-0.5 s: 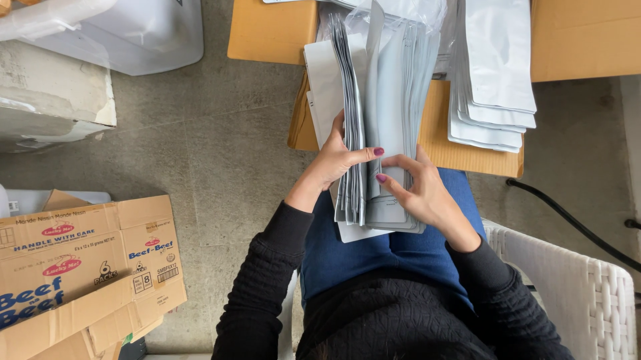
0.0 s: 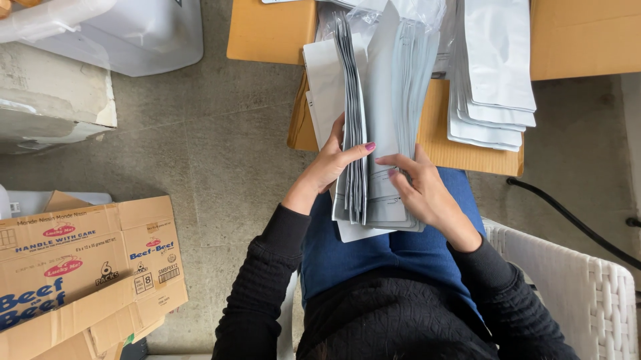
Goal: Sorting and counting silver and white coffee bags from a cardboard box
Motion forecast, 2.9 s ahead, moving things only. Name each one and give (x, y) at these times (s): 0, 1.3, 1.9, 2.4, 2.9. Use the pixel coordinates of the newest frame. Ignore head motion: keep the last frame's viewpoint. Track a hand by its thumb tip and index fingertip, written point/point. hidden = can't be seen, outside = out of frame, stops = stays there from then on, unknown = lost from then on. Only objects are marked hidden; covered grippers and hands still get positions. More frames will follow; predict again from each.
right hand: (397, 176)/(379, 164) (390, 174)/(383, 155) (373, 181)/(373, 165) (395, 176)/(382, 171) (405, 177)/(392, 170)

